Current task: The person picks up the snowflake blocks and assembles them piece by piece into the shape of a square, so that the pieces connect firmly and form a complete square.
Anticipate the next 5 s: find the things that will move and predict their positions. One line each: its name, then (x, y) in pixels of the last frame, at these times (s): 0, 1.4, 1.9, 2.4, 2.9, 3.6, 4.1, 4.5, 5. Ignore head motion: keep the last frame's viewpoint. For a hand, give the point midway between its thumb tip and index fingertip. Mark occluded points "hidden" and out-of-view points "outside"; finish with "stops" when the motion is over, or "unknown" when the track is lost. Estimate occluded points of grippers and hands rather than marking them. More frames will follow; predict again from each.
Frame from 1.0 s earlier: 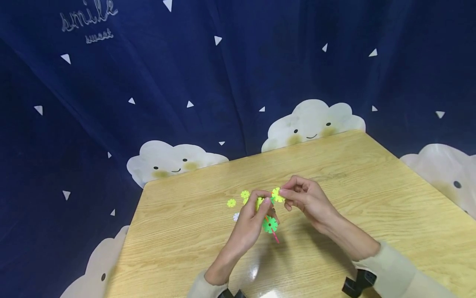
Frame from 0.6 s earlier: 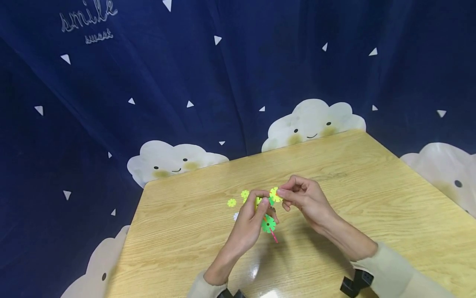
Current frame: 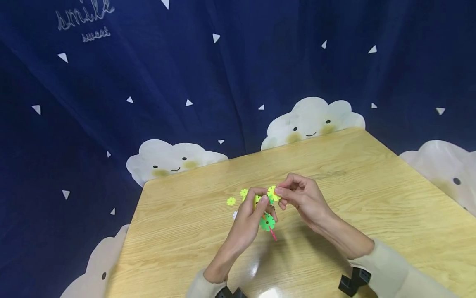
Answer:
multicolored snowflake block chain: (264, 217) (254, 223) (253, 223) (249, 224) (249, 224) (252, 224) stops
yellow snowflake block: (274, 194) (263, 201) stops
dark green snowflake block: hidden (264, 217) (264, 217) (264, 217) (264, 217) (269, 222) (271, 222) (271, 209) (276, 195)
left hand: (271, 195) (262, 199) stops
right hand: (279, 191) (274, 186) (270, 206) (264, 213) (266, 219) (272, 224) (273, 222) (272, 208) (279, 194)

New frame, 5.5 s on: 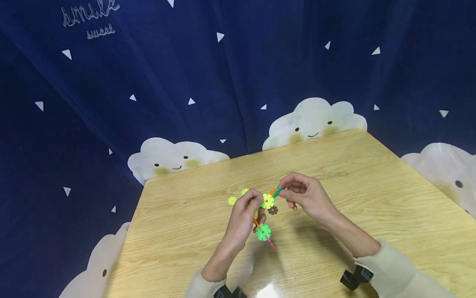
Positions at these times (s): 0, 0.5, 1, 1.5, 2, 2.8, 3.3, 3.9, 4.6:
yellow snowflake block: (268, 201) (268, 201) (269, 202) (268, 204) (266, 204) (265, 207) (264, 208) (259, 208) (256, 209)
dark green snowflake block: (277, 192) (277, 193) (277, 195) (276, 196) (275, 196) (268, 194) (268, 195) (264, 196) (262, 197)
right hand: (281, 191) (280, 192) (280, 196) (280, 197) (278, 198) (270, 195) (268, 196) (272, 185) (274, 206)

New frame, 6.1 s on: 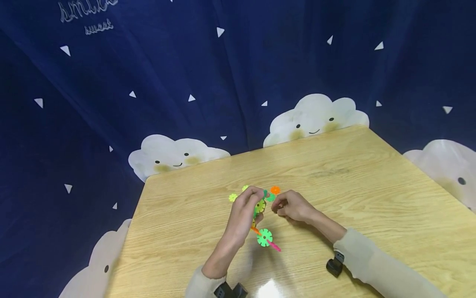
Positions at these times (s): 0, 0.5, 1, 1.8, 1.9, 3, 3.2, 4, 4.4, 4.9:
dark green snowflake block: (266, 194) (264, 194) (264, 193) (267, 196) (267, 196) (266, 197) (265, 199) (257, 204) (252, 202) (252, 203)
brown snowflake block: (274, 209) (269, 210) (273, 203) (273, 185) (272, 185) (267, 191) (266, 191) (258, 194) (252, 193) (253, 193)
left hand: (267, 195) (266, 194) (267, 193) (269, 195) (269, 196) (268, 198) (268, 197) (259, 190) (253, 191) (254, 191)
right hand: (278, 212) (271, 208) (274, 201) (275, 182) (275, 181) (270, 188) (269, 188) (266, 183) (274, 174) (278, 174)

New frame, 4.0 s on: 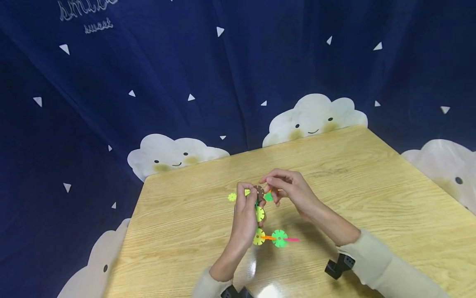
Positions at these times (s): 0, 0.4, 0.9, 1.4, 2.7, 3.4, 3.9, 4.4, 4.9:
light green snowflake block: (269, 197) (269, 197) (269, 197) (269, 197) (269, 198) (275, 203) (275, 201) (278, 198) (280, 187)
right hand: (266, 182) (274, 173) (277, 173) (273, 182) (271, 198) (274, 205) (275, 203) (278, 199) (278, 189)

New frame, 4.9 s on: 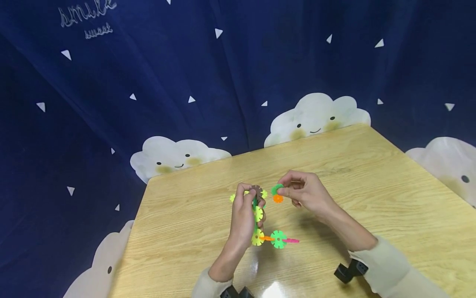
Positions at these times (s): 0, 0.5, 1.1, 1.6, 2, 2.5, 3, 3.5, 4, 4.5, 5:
brown snowflake block: (256, 192) (257, 192) (256, 192) (255, 192) (257, 194) (254, 192) (250, 194) (245, 192) stops
light green snowflake block: (277, 190) (271, 190) (267, 190) (263, 190) (262, 193) (262, 190) (263, 190) (257, 191) stops
right hand: (279, 190) (276, 193) (274, 194) (271, 195) (269, 196) (268, 191) (266, 193) (275, 178) (284, 168) (286, 176) (283, 186)

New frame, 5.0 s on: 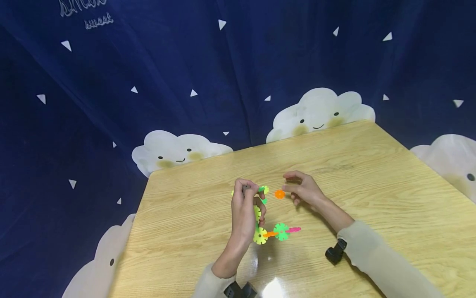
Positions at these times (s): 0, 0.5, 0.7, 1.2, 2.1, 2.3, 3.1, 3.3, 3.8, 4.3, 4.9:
orange snowflake block: (280, 194) (280, 194) (280, 194) (281, 195) (279, 198) (278, 197) (279, 196) (281, 192) (280, 184) (278, 185) (276, 187)
right hand: (285, 182) (280, 190) (279, 193) (280, 196) (279, 201) (277, 201) (279, 195) (280, 190) (278, 182) stops

